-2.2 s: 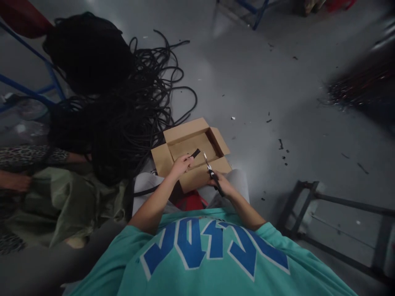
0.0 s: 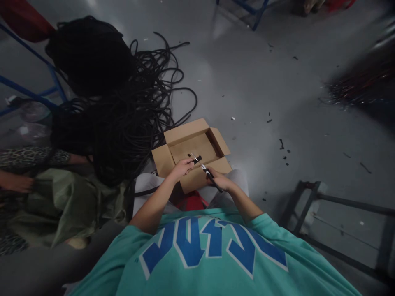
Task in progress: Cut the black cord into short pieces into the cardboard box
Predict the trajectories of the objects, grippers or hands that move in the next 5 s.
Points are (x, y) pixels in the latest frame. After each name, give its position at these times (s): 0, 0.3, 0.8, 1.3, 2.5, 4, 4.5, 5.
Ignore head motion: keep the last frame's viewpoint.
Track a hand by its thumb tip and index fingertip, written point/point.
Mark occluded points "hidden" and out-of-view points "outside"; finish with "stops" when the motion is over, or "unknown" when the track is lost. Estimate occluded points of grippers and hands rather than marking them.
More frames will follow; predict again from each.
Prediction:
black-handled scissors: (206, 171) (206, 171) (205, 168) (206, 167) (208, 168) (203, 167) (202, 166) (206, 159)
left hand: (195, 164)/(197, 162) (196, 164)/(197, 164) (195, 162)/(197, 164) (194, 161)/(196, 161) (194, 156)/(194, 157) (195, 160)/(195, 163) (195, 159)/(195, 162) (198, 164)/(200, 163)
right hand: (208, 183)/(203, 170) (208, 182)/(202, 171) (208, 178)/(203, 171) (210, 176)/(205, 170) (207, 178)/(205, 171) (204, 173)/(201, 170) (203, 173)/(201, 170) (203, 165)/(203, 162)

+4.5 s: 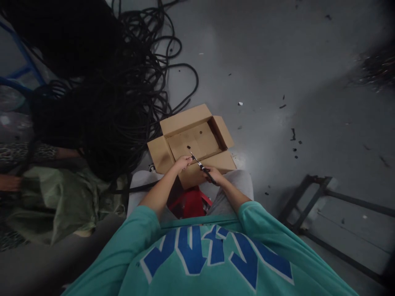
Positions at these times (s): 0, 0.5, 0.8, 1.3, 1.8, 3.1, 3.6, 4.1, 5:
black-handled scissors: (202, 167) (206, 160) (209, 161) (206, 171) (203, 172) (201, 171) (201, 172) (201, 170) (204, 167)
black cord: (191, 159) (194, 162) (199, 166) (191, 157) (192, 159) stops
left hand: (194, 159)/(193, 163) (196, 166)/(199, 164) (200, 170)/(203, 165) (193, 160)/(195, 160) (194, 162)/(195, 161) (193, 161)/(193, 164) (196, 162)/(193, 166) (195, 162)/(193, 165) (191, 165)/(192, 164)
right hand: (203, 176)/(200, 171) (202, 168)/(202, 163) (203, 168)/(205, 162) (207, 185)/(203, 175) (206, 186)/(201, 175) (201, 180)/(199, 174) (201, 180)/(199, 175) (202, 179)/(200, 174) (204, 176)/(202, 170)

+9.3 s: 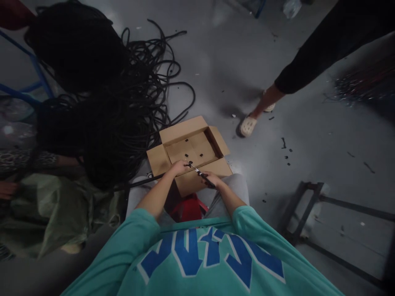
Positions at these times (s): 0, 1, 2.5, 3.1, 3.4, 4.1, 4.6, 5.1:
black cord: (187, 165) (187, 160) (184, 157) (186, 159) (186, 159) (188, 159) stops
left hand: (189, 168)/(190, 166) (189, 163)/(191, 159) (187, 159)/(187, 158) (189, 162)/(191, 162) (189, 162)/(191, 162) (192, 162)/(192, 163) stops

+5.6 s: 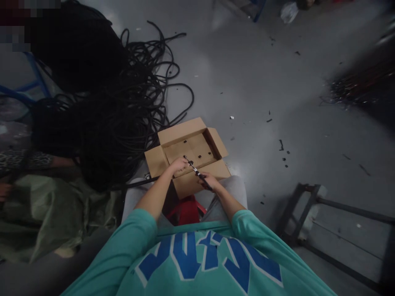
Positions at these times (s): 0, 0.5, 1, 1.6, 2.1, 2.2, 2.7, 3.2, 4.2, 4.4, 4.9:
black-handled scissors: (197, 173) (198, 171) (204, 165) (204, 168) (198, 175) (197, 174) (198, 173) (198, 174) (197, 173) (198, 173) (202, 168)
left hand: (191, 166)/(188, 167) (192, 166)/(191, 169) (191, 169)/(195, 165) (190, 162)/(192, 162) (187, 161)/(188, 162) (187, 162)/(189, 163) (189, 165)/(190, 166) (190, 164)/(190, 166) (189, 164)/(188, 168) (190, 162)/(189, 166) (186, 162)/(187, 159)
right hand: (198, 182)/(195, 176) (200, 182)/(195, 174) (200, 173)/(200, 166) (202, 172)/(201, 173) (196, 184)/(194, 175) (197, 183)/(194, 175) (197, 182)/(194, 176) (197, 182)/(196, 177) (196, 181)/(195, 176) (197, 181)/(196, 176) (200, 177)/(199, 171)

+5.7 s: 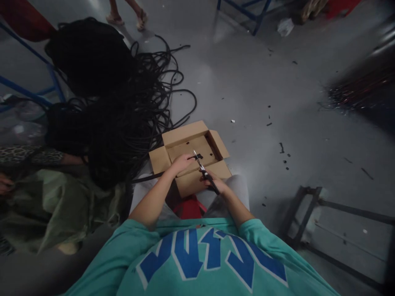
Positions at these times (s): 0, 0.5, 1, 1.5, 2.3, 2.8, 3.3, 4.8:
right hand: (204, 183)/(200, 172) (205, 184)/(199, 173) (201, 180)/(199, 173) (202, 177)/(198, 171) (201, 175)/(199, 171) (204, 180)/(199, 170) stops

